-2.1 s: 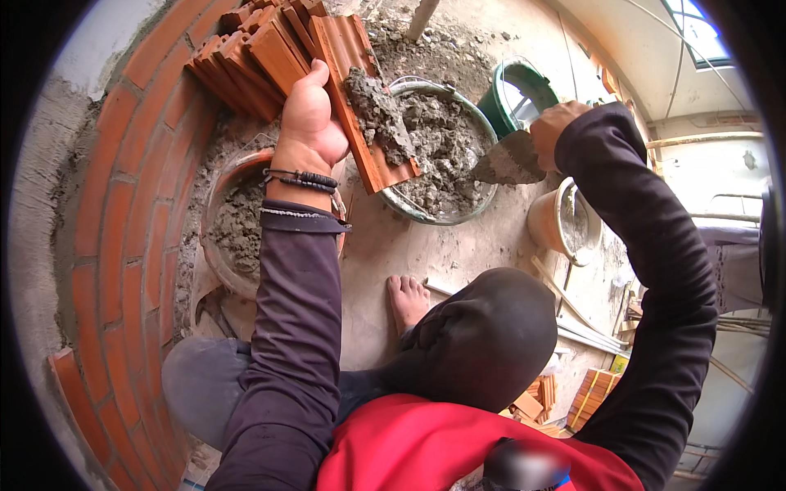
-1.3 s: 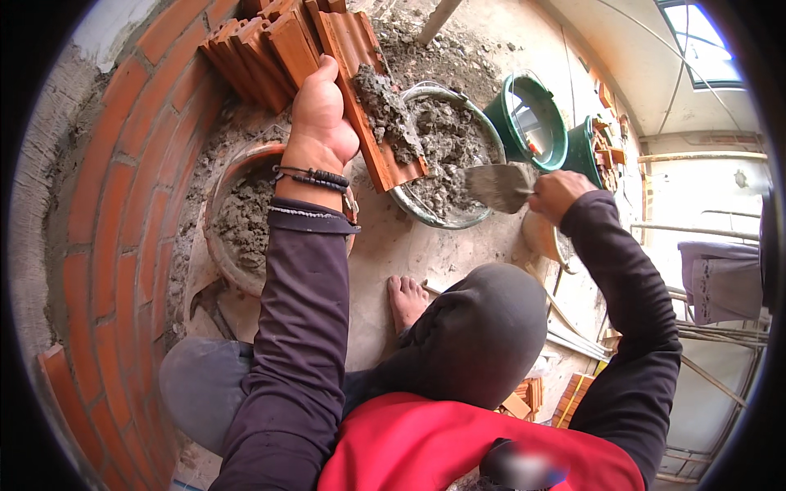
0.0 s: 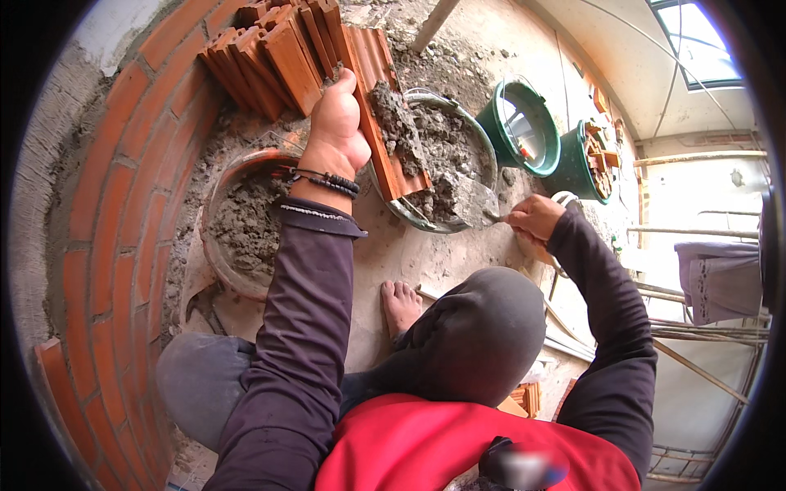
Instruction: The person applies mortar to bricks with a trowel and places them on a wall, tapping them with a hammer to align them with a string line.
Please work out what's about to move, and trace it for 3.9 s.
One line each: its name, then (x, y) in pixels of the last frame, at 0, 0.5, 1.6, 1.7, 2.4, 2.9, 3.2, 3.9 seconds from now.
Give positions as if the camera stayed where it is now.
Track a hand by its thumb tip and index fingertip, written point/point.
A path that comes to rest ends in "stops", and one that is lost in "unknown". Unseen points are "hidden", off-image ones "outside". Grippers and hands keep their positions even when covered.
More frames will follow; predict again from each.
flat orange clay brick: (384, 115) (407, 127) (480, 147) (481, 148) (457, 149) (447, 156) (439, 152) (449, 157)
metal trowel with wooden handle: (484, 207) (523, 193) (538, 144) (540, 143) (552, 144) (504, 148) (510, 173) (478, 147)
left hand: (341, 72)/(373, 74) (379, 88)/(407, 92) (451, 112)/(484, 111) (451, 111)/(485, 110) (437, 92)/(464, 113) (434, 95)/(461, 112) (425, 94)/(463, 103) (438, 84)/(474, 92)
right hand: (507, 218)/(519, 233) (554, 249)/(542, 249) (538, 230)/(541, 201) (538, 230)/(541, 200) (557, 207)/(550, 203) (543, 178)/(546, 198) (546, 200)/(549, 224) (475, 181)/(483, 164)

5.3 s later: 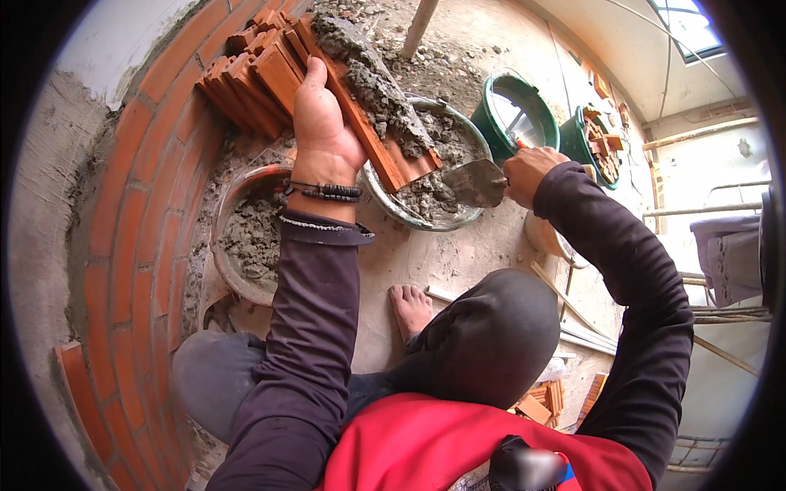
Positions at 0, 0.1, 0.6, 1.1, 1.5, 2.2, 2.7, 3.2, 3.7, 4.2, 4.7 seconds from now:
flat orange clay brick: (367, 103) (360, 103) (361, 107) (407, 114) (408, 113) (441, 120) (422, 125) (433, 129) (380, 106) (280, 110) (225, 122)
metal trowel with wooden handle: (486, 183) (476, 189) (489, 205) (530, 168) (541, 155) (540, 148) (510, 168) (481, 152) (515, 158) (488, 176) (477, 224)
left hand: (308, 57)/(345, 45) (307, 58)/(343, 46) (311, 76)/(344, 65) (362, 90)/(393, 80) (362, 89)/(395, 77) (396, 75)/(430, 69) (378, 77)/(414, 72) (400, 75)/(440, 77) (335, 70)/(374, 61) (209, 94)/(250, 52) (150, 117)/(188, 56)
right hand: (508, 186)/(518, 183) (505, 192)/(514, 190) (519, 228)/(527, 243) (555, 240)/(559, 213) (562, 237)/(566, 206) (530, 205)/(541, 184) (515, 206)/(525, 192) (533, 172)/(541, 202) (550, 202)/(552, 198) (503, 226)/(505, 212) (493, 246)/(495, 233)

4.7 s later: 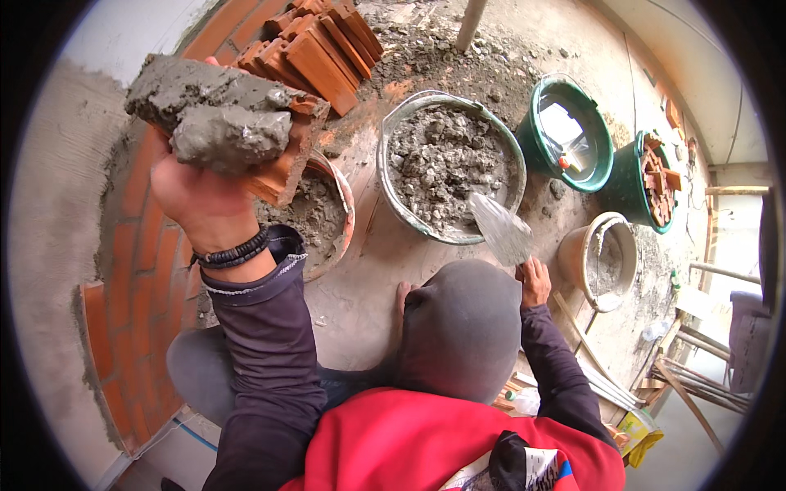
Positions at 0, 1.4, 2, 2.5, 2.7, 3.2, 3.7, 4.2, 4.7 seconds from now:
flat orange clay brick: (227, 123) (129, 210) (132, 210) (126, 214) (126, 215) (129, 209) (120, 210) (117, 208) (111, 202)
metal trowel with wooden handle: (508, 239) hidden (186, 277) stops
left hand: (162, 120)/(189, 68) (139, 247)/(152, 180) (127, 248)/(137, 196) (119, 241)/(132, 204) (117, 242)/(131, 203) (119, 237)/(130, 204) (108, 240)/(123, 206) (108, 237)/(120, 202) (100, 226)/(117, 200)
right hand: (519, 267)/(524, 254) (253, 203)/(264, 163) (158, 141)/(166, 148) (152, 124)/(153, 138) (153, 123)/(156, 136) (153, 102)/(156, 102) (138, 93)/(141, 91) (142, 110)/(137, 96) (136, 110)/(133, 91)

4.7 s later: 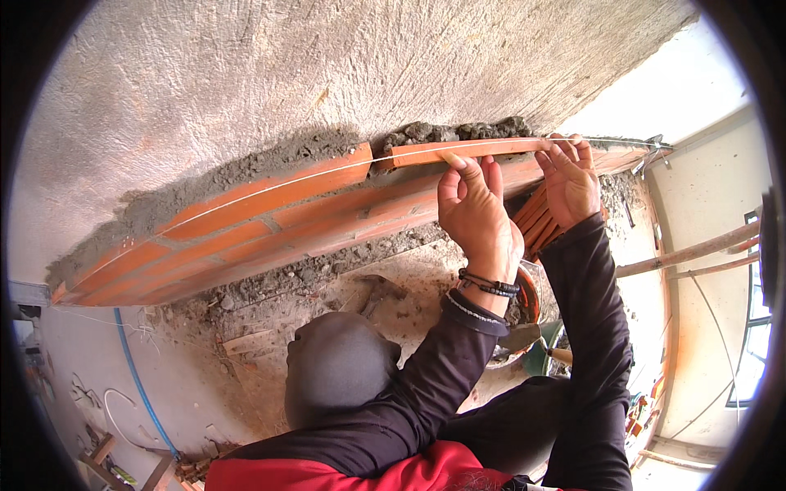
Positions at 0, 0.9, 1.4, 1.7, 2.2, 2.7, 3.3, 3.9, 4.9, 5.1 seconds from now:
orange and black claw hammer: (370, 306) (370, 306) (370, 306) (370, 306) (370, 306) (352, 335) (317, 321) (590, 302) (611, 279) (604, 269)
left hand: (453, 151)/(466, 155) (441, 144)/(471, 151) (433, 140)/(460, 147) (437, 135)/(464, 149) (425, 144)/(465, 143) (506, 199)/(517, 182) (646, 265)/(636, 280) (546, 290)/(505, 252) (481, 136)/(464, 166) (517, 161)/(501, 180)
right hand: (556, 149)/(569, 138) (525, 149)/(537, 143) (520, 142)/(532, 143) (516, 141)/(530, 144) (493, 178)/(492, 180) (366, 324)/(353, 320) (339, 322)/(334, 309) (569, 300)/(519, 313) (625, 342)/(628, 335) (631, 344)/(631, 334)

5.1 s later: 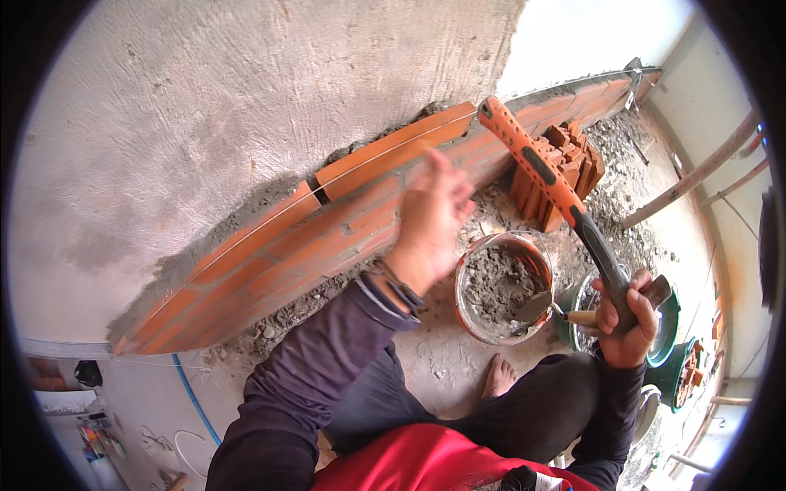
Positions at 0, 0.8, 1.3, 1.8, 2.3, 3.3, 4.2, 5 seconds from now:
orange and black claw hammer: (575, 217) (579, 210) (534, 210) (511, 217) (552, 202) (546, 208) (566, 213) (518, 219)
left hand: (434, 147)/(451, 164) (491, 172)/(473, 174) (426, 169)/(380, 161) (426, 174)/(383, 163) (411, 164)/(387, 154) (424, 169)/(379, 156) (423, 177)/(372, 163) (422, 180)/(374, 163)
right hand: (635, 290)/(635, 280) (624, 304)/(638, 299) (597, 275)/(622, 269) (576, 279)/(612, 245) (615, 269)/(620, 265) (594, 252)/(580, 250) (617, 279)/(610, 284) (584, 286)/(609, 281)

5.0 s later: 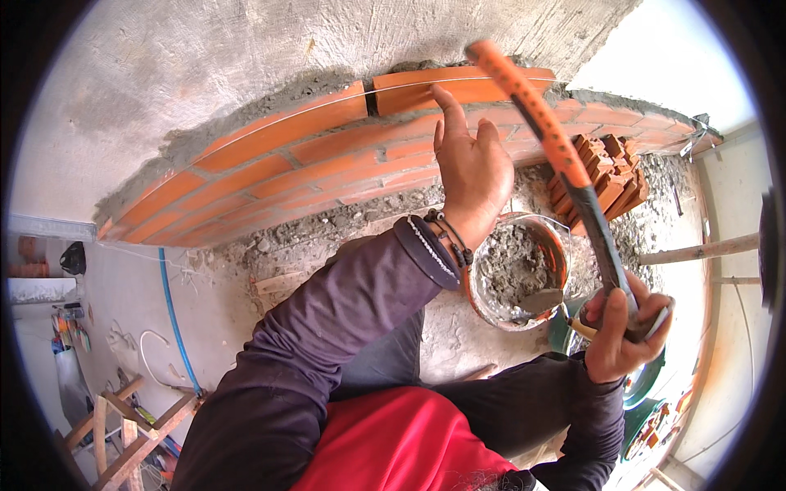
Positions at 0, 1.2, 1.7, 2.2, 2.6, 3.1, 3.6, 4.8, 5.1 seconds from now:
flat orange clay brick: (463, 87) (459, 85) (464, 85) (466, 86) (464, 86) (463, 85) (468, 88) (479, 79) (481, 83)
orange and black claw hammer: (581, 190) (609, 189) (580, 191) (604, 193) (584, 192) (580, 187) (595, 193) (576, 246) (561, 230)
left hand: (483, 122)/(434, 92) (479, 119)/(426, 90) (483, 119)/(427, 89) (494, 123)/(437, 93) (498, 124)/(440, 93) (491, 123)/(434, 87) (502, 124)/(467, 85) (462, 83)/(463, 66) (463, 82)/(467, 67)
right hand: (613, 291)/(638, 296) (634, 301)/(651, 304) (609, 291)/(637, 288) (620, 294)/(646, 297) (598, 293)/(657, 275) (600, 290)/(652, 272) (621, 290)/(639, 308) (603, 322)/(611, 337) (590, 300)/(598, 313)

